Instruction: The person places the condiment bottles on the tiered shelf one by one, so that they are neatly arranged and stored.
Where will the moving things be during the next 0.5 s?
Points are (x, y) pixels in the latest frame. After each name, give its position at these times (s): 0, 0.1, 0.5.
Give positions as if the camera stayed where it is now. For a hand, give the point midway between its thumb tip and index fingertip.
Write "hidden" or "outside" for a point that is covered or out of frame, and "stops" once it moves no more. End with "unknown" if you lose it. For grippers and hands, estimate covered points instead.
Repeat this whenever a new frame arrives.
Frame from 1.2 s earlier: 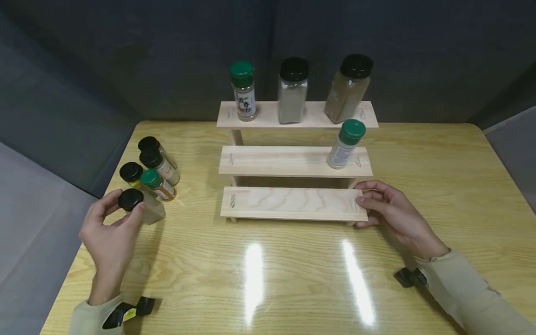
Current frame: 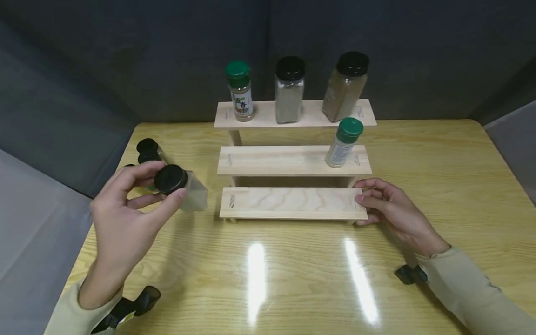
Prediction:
square jar of gray spice with black lid: (183, 188) (191, 183) (231, 164)
left hand: (183, 179) (193, 173) (232, 154)

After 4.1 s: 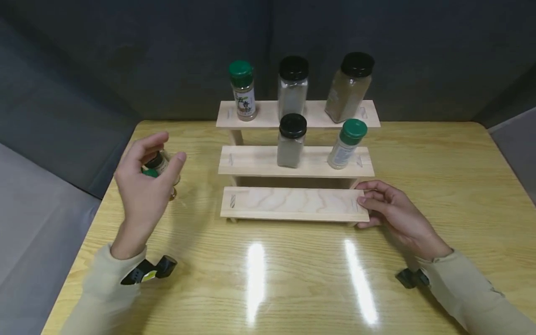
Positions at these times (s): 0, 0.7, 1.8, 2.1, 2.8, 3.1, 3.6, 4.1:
square jar of yellow spice with black lid: (139, 181) (139, 181) (139, 181) (138, 180) (135, 190) (133, 202) (161, 210) (194, 194)
left hand: (186, 145) (134, 152) (145, 166) (147, 169) (138, 179) (137, 189) (166, 197) (198, 185)

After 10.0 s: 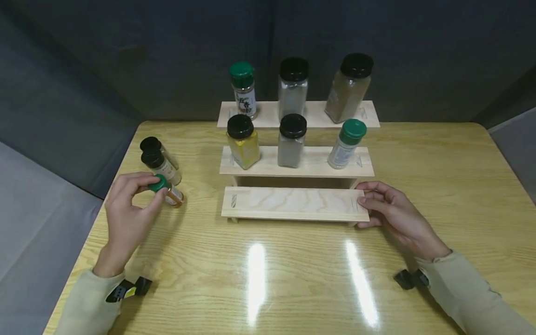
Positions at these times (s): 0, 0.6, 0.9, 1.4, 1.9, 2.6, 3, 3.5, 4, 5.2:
small bottle of orange spice with green cap: (167, 191) (195, 192) (222, 196) (287, 207) (331, 201) (344, 191) stops
left hand: (173, 185) (198, 188) (227, 192) (294, 206) (340, 198) (357, 187) (357, 189) (359, 189) (361, 189) (260, 182)

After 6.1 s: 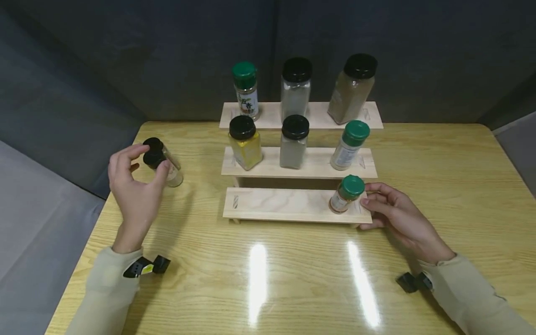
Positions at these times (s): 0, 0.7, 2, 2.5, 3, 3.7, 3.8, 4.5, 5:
round bottle of beige spice with black cap: (163, 168) (163, 168) (170, 174) (186, 178) (223, 187) (272, 192) (276, 192) (295, 192) (295, 191)
left hand: (169, 155) (168, 156) (176, 161) (194, 167) (231, 176) (286, 187) (290, 188) (311, 188) (311, 187)

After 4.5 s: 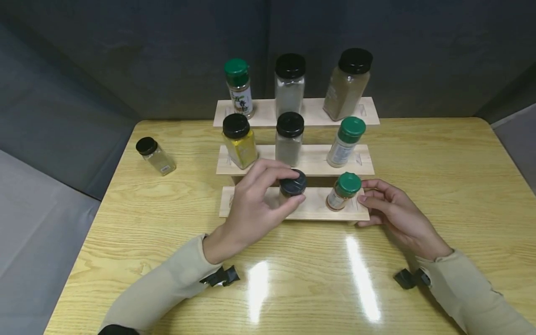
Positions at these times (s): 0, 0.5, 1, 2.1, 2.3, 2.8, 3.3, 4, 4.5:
left hand: (307, 187) (307, 186) (307, 186) (208, 162) (192, 157) (165, 144) (157, 140) (161, 142) (160, 143)

